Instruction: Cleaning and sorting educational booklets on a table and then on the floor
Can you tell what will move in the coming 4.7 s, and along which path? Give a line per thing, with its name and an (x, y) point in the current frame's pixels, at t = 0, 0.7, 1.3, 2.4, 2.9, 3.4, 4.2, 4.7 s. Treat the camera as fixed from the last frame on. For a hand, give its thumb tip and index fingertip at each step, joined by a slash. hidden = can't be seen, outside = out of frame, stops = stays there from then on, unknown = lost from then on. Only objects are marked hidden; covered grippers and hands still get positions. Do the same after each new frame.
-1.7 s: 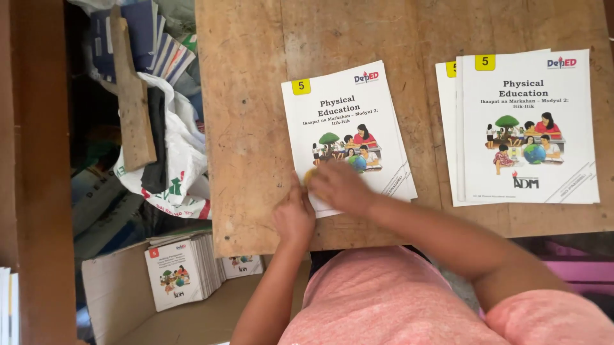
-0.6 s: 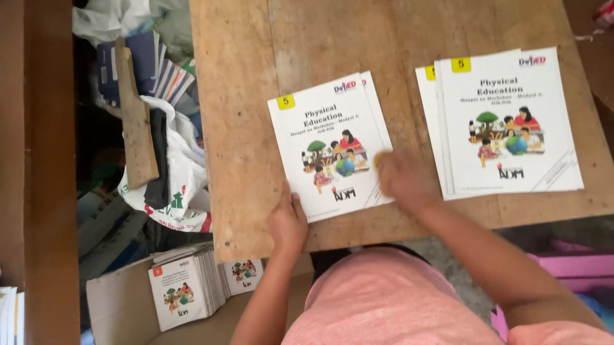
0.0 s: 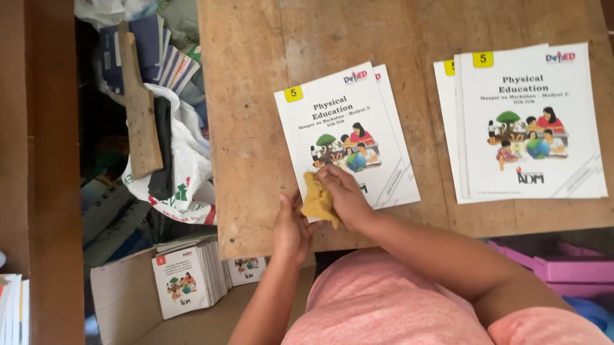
yellow cleaning cloth: (318, 199) (311, 189) (312, 154) (386, 130) (310, 183) (277, 185) (417, 191) (570, 189)
Physical Education booklet: (338, 140) (336, 127) (344, 137) (331, 128) (338, 139) (329, 140) (312, 90) (511, 117)
left hand: (281, 193)/(300, 186) (332, 212)/(310, 176) (320, 198)/(303, 178) (350, 200)/(357, 193) (349, 212)/(354, 210) (342, 208)/(354, 204) (263, 161)/(249, 147) (435, 177)/(424, 154)
right hand: (322, 176)/(314, 182) (307, 176)/(308, 174) (297, 157)/(320, 182) (387, 130)/(385, 136) (310, 195)/(311, 197) (284, 198)/(284, 199) (411, 173)/(398, 135) (563, 157)/(557, 152)

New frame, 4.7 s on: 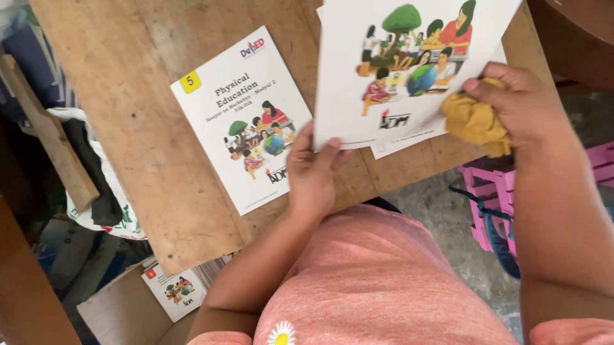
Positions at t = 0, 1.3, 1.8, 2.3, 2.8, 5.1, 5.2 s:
yellow cleaning cloth: (476, 119) (215, 134) (195, 166) (223, 196) (243, 161) (304, 114) (268, 122)
Physical Education booklet: (408, 53) (436, 48) stops
Physical Education booklet: (246, 120) (229, 127) (218, 122) (236, 122) (286, 137) (209, 128) (229, 126)
left hand: (337, 143)/(323, 120) (271, 204)/(262, 194) (267, 205)/(260, 198) (268, 205)/(262, 218) (275, 209)/(267, 195) (214, 189)/(205, 177) (243, 185)/(235, 172)
right hand: (464, 87)/(459, 82) (241, 137)/(237, 128) (216, 168)/(225, 166) (244, 199)/(246, 191) (267, 133)/(268, 134) (345, 66)/(350, 57) (291, 94)/(297, 77)

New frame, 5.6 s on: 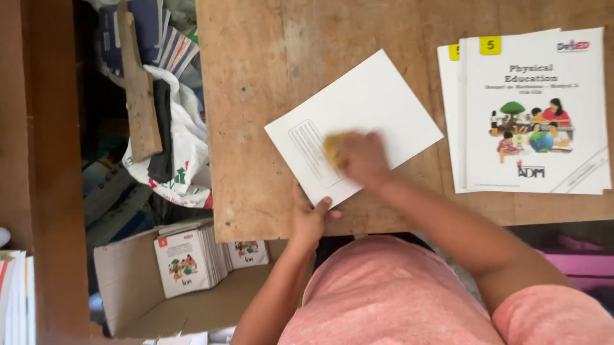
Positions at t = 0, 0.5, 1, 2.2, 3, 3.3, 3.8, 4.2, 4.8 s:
yellow cleaning cloth: (338, 149) (312, 121) (281, 130) (293, 177) (331, 158) stops
Physical Education booklet: (355, 129) (349, 128) (359, 131) (347, 126) (409, 48) (535, 100) (528, 106) (505, 103) (554, 77)
stack of Physical Education booklets: (528, 115) (528, 115) (528, 115) (528, 115) (528, 115) (528, 115) (518, 110) (500, 107) (547, 77)
left hand: (327, 196)/(296, 172) (321, 195)/(291, 175) (313, 192)/(288, 175) (297, 175)/(297, 171) (393, 158)/(434, 137) (463, 175)/(495, 163) (486, 129)/(436, 106) (485, 121)/(471, 110) (447, 126)/(434, 97)
right hand: (341, 161)/(341, 152) (313, 128)/(316, 123) (285, 136)/(283, 128) (316, 189)/(320, 175) (503, 101)/(470, 77) (602, 115)/(594, 94) (556, 124)/(587, 112) (542, 116)/(562, 106) (572, 102)/(575, 67)

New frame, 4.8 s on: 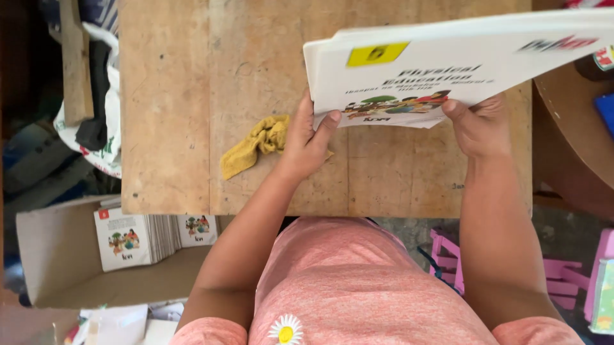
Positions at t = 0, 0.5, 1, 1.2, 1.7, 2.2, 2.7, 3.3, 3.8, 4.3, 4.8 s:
Physical Education booklet: (432, 77) (431, 77) (306, 148) (232, 225) (220, 272) (204, 228) (224, 206) (218, 211) (209, 212) stops
stack of Physical Education booklets: (432, 77) (426, 79) (286, 162) (217, 239) (212, 278) (198, 230) (220, 207) (216, 211) (208, 212) (204, 215) (208, 211)
large cardboard box: (110, 257) (110, 257) (110, 257) (110, 257) (110, 257) (110, 257) (110, 257) (110, 257) (110, 257) (110, 257) (152, 250)
left hand: (336, 113)/(327, 83) (332, 113)/(317, 91) (208, 245)/(199, 220) (172, 328)/(158, 310) (174, 322)/(171, 314) (160, 265)/(161, 260) (131, 283)/(135, 283) (128, 289)/(139, 288) (129, 291)/(140, 290) (125, 289)/(132, 292) (126, 288)/(128, 292)
right hand: (450, 104)/(459, 70) (456, 95)/(484, 47) (320, 170)/(306, 123) (234, 251)/(235, 220) (216, 274)/(218, 258) (203, 229)/(208, 214) (217, 211)/(224, 203) (214, 218)/(219, 208) (206, 224)/(214, 216) (205, 234)/(211, 227) (200, 252)/(208, 248)

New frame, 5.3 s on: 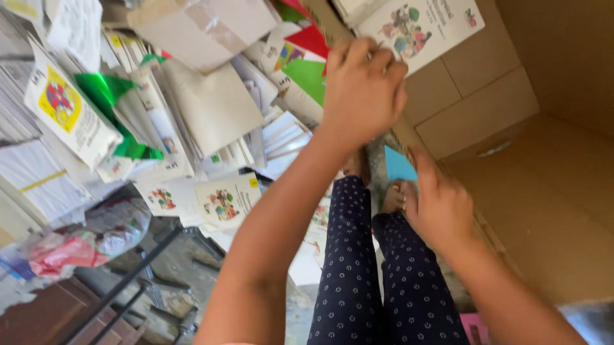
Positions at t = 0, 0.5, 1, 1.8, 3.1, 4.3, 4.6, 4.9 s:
large cardboard box: (499, 125) (530, 135) (518, 159) (462, 132) stops
red-tabbed Araling Panlipunan booklet: hidden hidden (298, 269) (298, 269) (343, 241) (328, 207) (332, 198) (335, 204)
red-tabbed Araling Panlipunan booklet: hidden hidden (280, 262) (280, 262) (280, 262) (286, 259) (307, 244) (317, 219)
left hand: (402, 84)/(396, 77) (295, 234)/(290, 230) (325, 276)/(318, 267) (319, 286)/(312, 281) (316, 273)/(306, 261) (290, 265)/(286, 262) (303, 272)/(297, 266) (347, 237)/(352, 233)
right hand: (407, 189)/(415, 151) (424, 171)/(424, 134) (437, 165)/(435, 133) (365, 263)/(363, 245) (344, 259)/(350, 229) (339, 205)/(336, 201) (341, 203)/(337, 198) (339, 197)/(339, 198)

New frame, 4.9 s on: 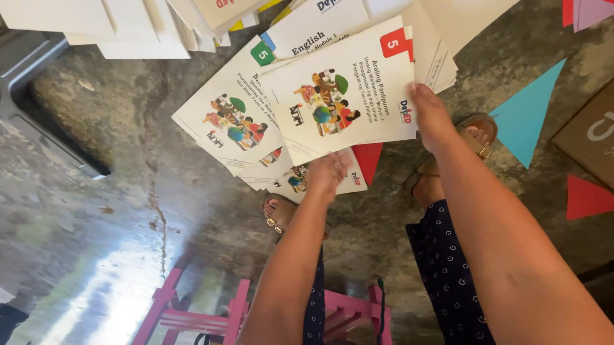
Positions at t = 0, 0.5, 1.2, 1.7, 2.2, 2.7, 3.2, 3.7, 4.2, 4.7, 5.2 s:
red-tabbed Araling Panlipunan booklet: (357, 94) (368, 137) (411, 117) (409, 131) (407, 145) (402, 149) (434, 134) hidden hidden hidden hidden
red-tabbed Araling Panlipunan booklet: (338, 94) (368, 127) (408, 110) (406, 125) (404, 140) (395, 143) (426, 129) hidden hidden hidden hidden
green-tabbed Mathematics booklet: (235, 110) (252, 103) (268, 101) (411, 106) (418, 93) (383, 89) (440, 77) (452, 40) (373, 62) (396, 66) (364, 86)
green-tabbed Mathematics booklet: (312, 177) (312, 177) (312, 177) (312, 177) (312, 177) (307, 169) (305, 166) (391, 102) (404, 103) (443, 102) (472, 145)
blue-tabbed English booklet: (317, 31) (317, 31) (317, 31) (317, 31) (317, 31) (317, 31) (317, 31) (317, 31) (306, 42) (303, 18) (482, 81)
left hand: (332, 161)/(336, 159) (241, 115)/(201, 70) (233, 104)/(230, 86) (364, 79)/(370, 62) (396, 58)/(407, 39) (301, 169)/(282, 145) (285, 167)/(289, 158) (349, 98)/(344, 74) (310, 75)/(272, 89) (275, 39)/(244, 9) (414, 75)/(417, 36)
right hand: (413, 86)/(395, 88) (416, 132)/(418, 120) (466, 122)/(468, 113) (475, 76)/(468, 91) (462, 93)/(468, 89) (449, 113)/(452, 100) (502, 99)/(511, 82) (476, 82)/(466, 63) (456, 101)/(466, 81) (505, 92)/(514, 72) (564, 50)/(524, 79)

